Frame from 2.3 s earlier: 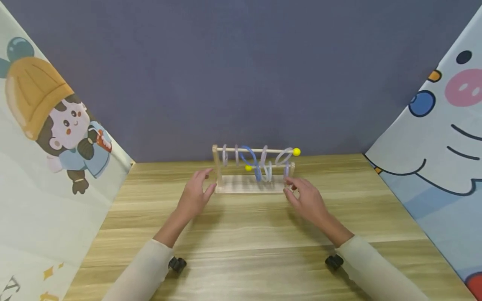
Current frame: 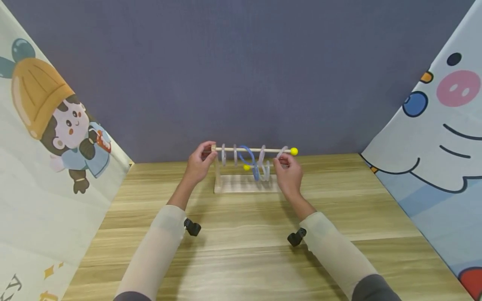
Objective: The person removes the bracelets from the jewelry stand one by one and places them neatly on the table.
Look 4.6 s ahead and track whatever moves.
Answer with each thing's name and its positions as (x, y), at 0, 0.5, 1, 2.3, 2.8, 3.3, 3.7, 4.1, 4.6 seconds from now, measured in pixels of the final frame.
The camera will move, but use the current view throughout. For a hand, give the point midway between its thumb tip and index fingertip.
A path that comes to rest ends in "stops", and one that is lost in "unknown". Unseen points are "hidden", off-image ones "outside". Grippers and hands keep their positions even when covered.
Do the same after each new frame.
pale lilac translucent bangle: (282, 155) (282, 152) (290, 152) (297, 158) (286, 165) (269, 178) (260, 188) (252, 200) (247, 212)
right hand: (279, 158) (281, 157) (289, 156) (294, 165) (283, 176) (268, 189) (258, 201) (252, 212) (248, 223)

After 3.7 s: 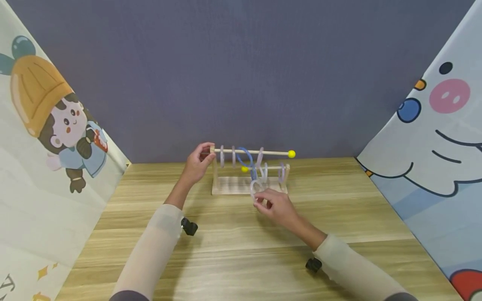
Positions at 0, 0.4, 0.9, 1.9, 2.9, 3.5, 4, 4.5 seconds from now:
pale lilac translucent bangle: (258, 190) (250, 202) (245, 213) (244, 218) stops
right hand: (256, 203) (250, 214) (245, 224) (246, 228) (247, 229) (249, 207) (257, 186) (262, 169)

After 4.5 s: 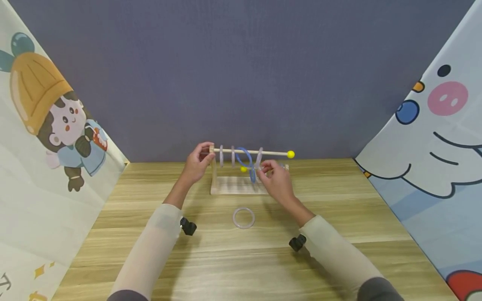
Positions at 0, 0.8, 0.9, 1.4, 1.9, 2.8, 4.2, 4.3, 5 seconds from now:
light purple translucent bangle: (259, 158) (259, 157) (259, 158) (259, 157) (262, 155) (279, 152) (302, 154) (302, 155) (295, 166)
right hand: (262, 170) (259, 162) (258, 162) (258, 160) (262, 159) (279, 156) (302, 159) (303, 160) (295, 174)

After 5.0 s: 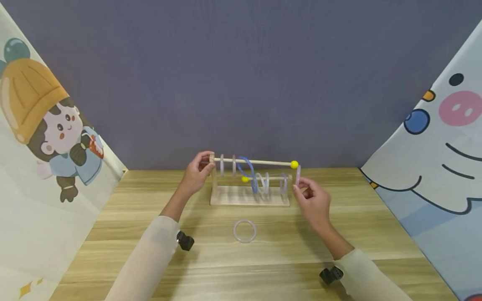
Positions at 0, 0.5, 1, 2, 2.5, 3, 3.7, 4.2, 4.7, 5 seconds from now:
light purple translucent bangle: (298, 176) (283, 193) (274, 209) (272, 229) stops
right hand: (299, 185) (283, 203) (274, 221) (271, 239) (271, 240) (272, 240) (272, 241) (270, 225) (268, 201) (269, 187)

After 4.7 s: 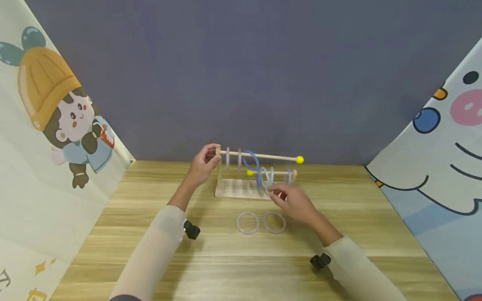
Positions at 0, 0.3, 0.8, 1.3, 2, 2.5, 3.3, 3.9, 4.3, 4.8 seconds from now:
blue bangle: (250, 161) (250, 161) (250, 161) (250, 161) (252, 160) (253, 161) (261, 159) (270, 159) (274, 159) (281, 158)
right hand: (272, 195) (274, 182) (267, 173) (260, 169) (255, 167) (255, 167) (261, 165) (270, 166) (275, 165) (282, 165)

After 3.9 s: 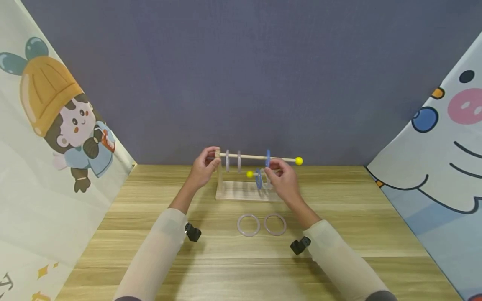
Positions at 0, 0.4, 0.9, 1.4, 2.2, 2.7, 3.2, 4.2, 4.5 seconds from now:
blue bangle: (268, 161) (273, 160) (279, 160) (288, 159) (301, 160) (303, 163) (305, 169) (299, 195) (296, 202)
right hand: (268, 167) (273, 167) (280, 167) (289, 166) (302, 167) (305, 170) (307, 176) (298, 204) (296, 211)

